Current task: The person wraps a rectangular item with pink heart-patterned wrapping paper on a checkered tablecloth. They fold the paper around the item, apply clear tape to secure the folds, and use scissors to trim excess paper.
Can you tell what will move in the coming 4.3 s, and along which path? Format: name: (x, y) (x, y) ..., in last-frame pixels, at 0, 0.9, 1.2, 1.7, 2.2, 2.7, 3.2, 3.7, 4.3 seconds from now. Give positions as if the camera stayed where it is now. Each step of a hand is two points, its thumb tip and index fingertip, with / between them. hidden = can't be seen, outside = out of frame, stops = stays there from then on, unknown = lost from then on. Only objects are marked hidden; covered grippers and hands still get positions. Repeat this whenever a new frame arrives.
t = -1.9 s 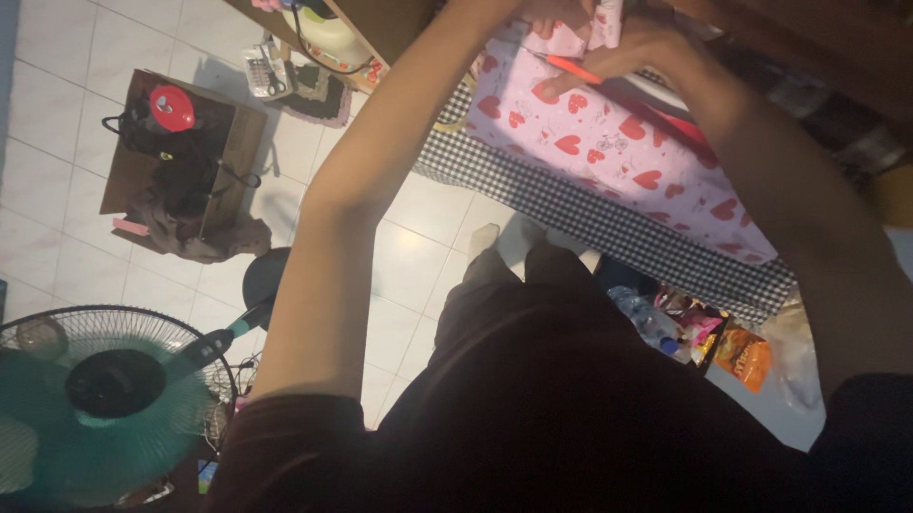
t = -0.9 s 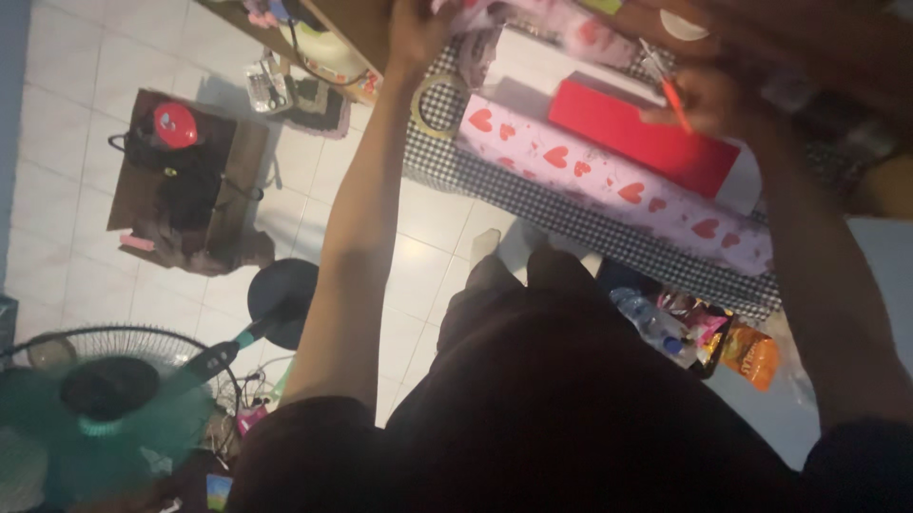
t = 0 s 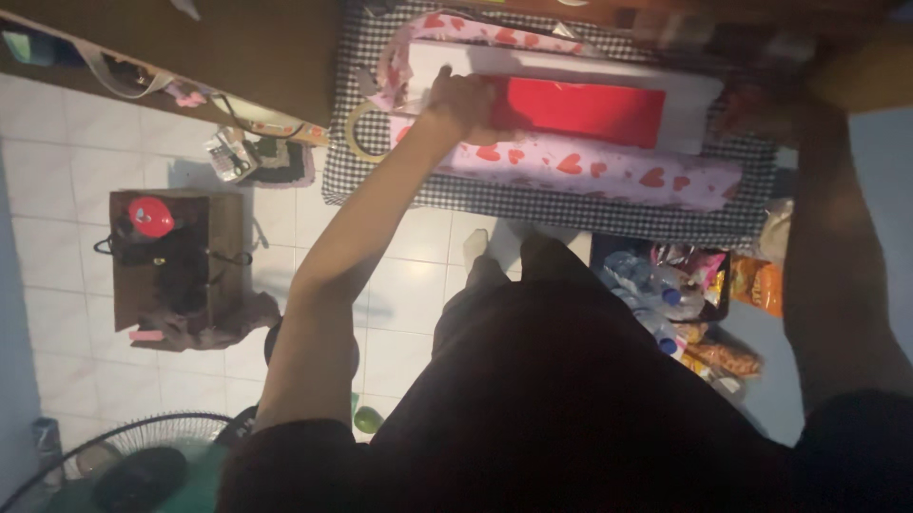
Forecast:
orange-handled scissors: (728, 120) hidden hidden (743, 107) stops
pink heart-patterned wrapping paper sheet: (564, 154) (572, 119) (565, 112) (562, 107) (567, 104) (568, 103) (564, 111) stops
left hand: (516, 141)/(493, 90) (504, 86)/(502, 63) (503, 68)/(499, 53) (499, 54)/(496, 32) (490, 50)/(495, 30) (567, 113)/(556, 63) (565, 111)/(552, 69) (543, 102)/(546, 68) (419, 64)/(424, 45)
right hand: (706, 139)/(726, 100) (671, 115)/(669, 81) (652, 84)/(664, 78) (660, 71)/(666, 62) (573, 99)/(580, 65) (587, 85)/(591, 72) (626, 90)/(630, 72) (602, 90)/(601, 71) (614, 93)/(612, 86)

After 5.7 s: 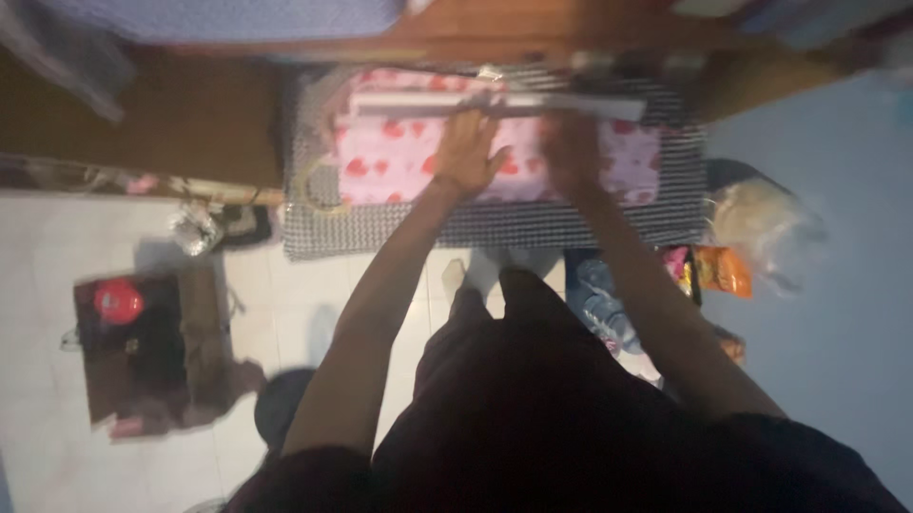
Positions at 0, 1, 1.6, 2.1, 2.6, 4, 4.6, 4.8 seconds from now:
roll of clear tape: (324, 187) (295, 214) (519, 127) (516, 126) (506, 127) (526, 127) (519, 117) (520, 93)
pink heart-patterned wrapping paper sheet: (499, 152) (490, 154) (498, 166) (495, 170) (491, 168) (491, 166) (492, 165) (495, 160)
left hand: (508, 153)/(495, 119) (497, 157)/(486, 130) (485, 137)/(490, 120) (504, 156)/(509, 138) (503, 147)/(509, 133) (521, 165)/(520, 155) (512, 152)/(497, 129) (488, 155)/(490, 117)
right hand: (543, 151)/(540, 127) (323, 238)/(310, 229) (516, 158)/(517, 153) (510, 161)/(517, 159) (516, 145)/(513, 122) (563, 87)/(555, 82) (554, 74)/(551, 75) (565, 55)/(547, 67)

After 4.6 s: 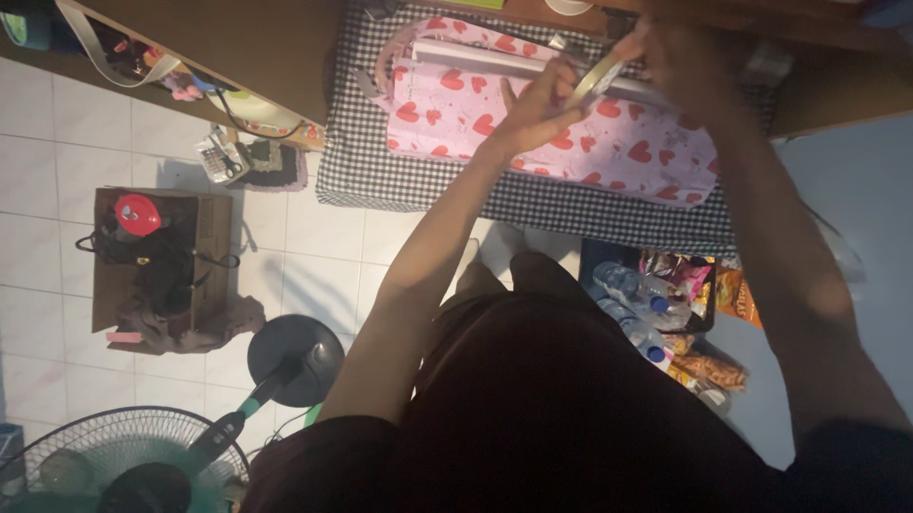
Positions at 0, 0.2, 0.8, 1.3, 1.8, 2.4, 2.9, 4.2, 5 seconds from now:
roll of clear tape: (598, 78) (604, 53) (549, 62) (542, 59) (549, 48) (558, 64) (570, 72) (583, 91) (597, 89)
pink heart-patterned wrapping paper sheet: (552, 128) (556, 125) (546, 130) (542, 126) (542, 134) (551, 136) (555, 136) (564, 139) (581, 140)
left hand: (576, 119)/(566, 91) (548, 118)/(561, 77) (514, 94)/(527, 59) (518, 64)/(517, 43) (512, 72)/(510, 35) (564, 86)/(568, 38) (578, 106)/(590, 59) (598, 75)/(569, 36) (601, 76)/(576, 46)
right hand: (648, 37)/(642, 39) (663, 20)/(638, 31) (571, 36)/(567, 39) (541, 19)/(540, 29) (585, 19)/(590, 22) (588, 43)/(583, 53) (613, 64)/(612, 66) (672, 90)/(659, 71) (697, 183)/(719, 140)

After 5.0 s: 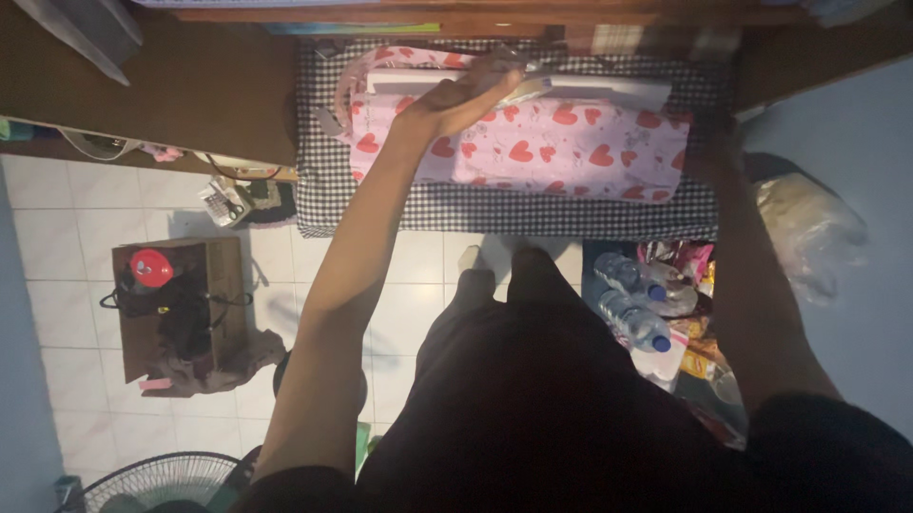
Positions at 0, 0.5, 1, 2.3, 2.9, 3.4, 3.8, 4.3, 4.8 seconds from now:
orange-handled scissors: hidden (710, 176) (586, 167) (562, 129) (716, 148) (680, 160) (695, 142) stops
roll of clear tape: (525, 88) (517, 82) (512, 90) (525, 94) (700, 116) (685, 138) (685, 142) (687, 147) (688, 153)
pink heart-patterned wrapping paper sheet: (519, 141) (517, 137) (512, 135) (498, 142) (507, 141) (508, 140) (524, 131) (524, 132) (516, 139)
left hand: (518, 77)/(501, 48) (513, 74)/(493, 49) (514, 77)/(497, 52) (521, 69)/(505, 48) (501, 60)/(506, 58) (517, 62)/(506, 47) (535, 66)/(518, 56) (540, 79)/(526, 61) (533, 70)/(517, 56)
right hand: (673, 158)/(687, 111) (695, 178)/(722, 190) (582, 209)/(619, 167) (565, 143)/(589, 115) (701, 153)/(728, 141) (667, 164)/(701, 147) (682, 129)/(744, 115) (678, 136)/(714, 103) (586, 72)/(559, 93)

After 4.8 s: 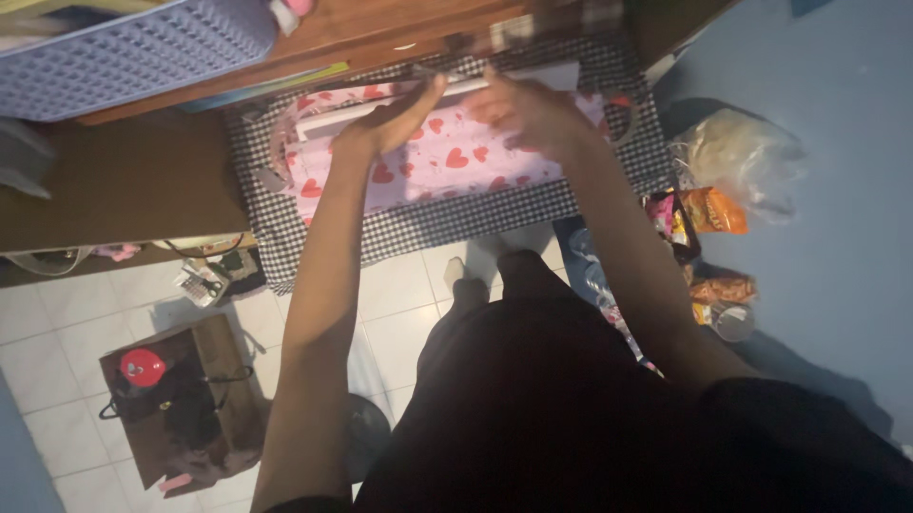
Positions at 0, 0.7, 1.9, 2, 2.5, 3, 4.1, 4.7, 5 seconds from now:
left hand: (443, 84)/(431, 74) (441, 88)/(434, 70) (428, 140)/(410, 118) (427, 140)/(409, 119) (430, 118)/(402, 114) (406, 111)/(405, 100) (392, 128)/(385, 101) (397, 129)/(387, 100) (401, 129)/(392, 107)
right hand: (492, 74)/(478, 99) (465, 75)/(453, 77) (434, 108)/(429, 103) (429, 109)/(424, 103) (417, 108)/(416, 99) (418, 94)/(417, 88) (420, 109)/(417, 95) (421, 115)/(417, 101) (423, 115)/(423, 103)

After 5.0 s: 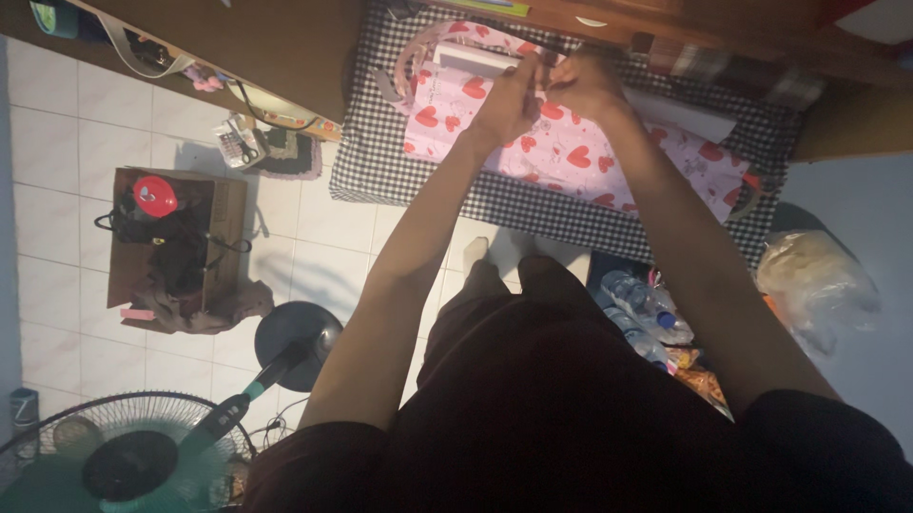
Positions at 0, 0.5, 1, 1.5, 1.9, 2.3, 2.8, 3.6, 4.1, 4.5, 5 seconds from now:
orange-handled scissors: (750, 182) (750, 182) (750, 182) (750, 182) (750, 182) (750, 182) (774, 191) (839, 231) (793, 184) (753, 170) (710, 162)
roll of clear tape: (743, 197) (743, 197) (743, 197) (743, 197) (743, 197) (743, 197) (763, 201) (795, 209) (762, 149) (738, 146) (685, 150)
pink heart-patterned wrapping paper sheet: (573, 141) (572, 139) (574, 134) (568, 140) (580, 139) (569, 146) (610, 142) (616, 143) (607, 155) stops
left hand: (532, 98)/(538, 72) (533, 98)/(547, 86) (544, 84)/(549, 84) (536, 90)/(550, 76) (546, 101)/(549, 79) (534, 101)/(549, 91) (560, 100)/(575, 86) (621, 118)/(633, 94) (710, 197)/(772, 121) (713, 160)/(748, 129) (681, 143)/(690, 136)
right hand: (551, 92)/(555, 81) (558, 84)/(556, 82) (554, 87)/(554, 78) (546, 96)/(559, 57) (655, 105)/(655, 101) (742, 181)/(747, 173) (748, 188)/(779, 187) (804, 220)/(834, 226) (751, 188)/(758, 166) (702, 169)/(717, 144) (660, 170)/(680, 140)

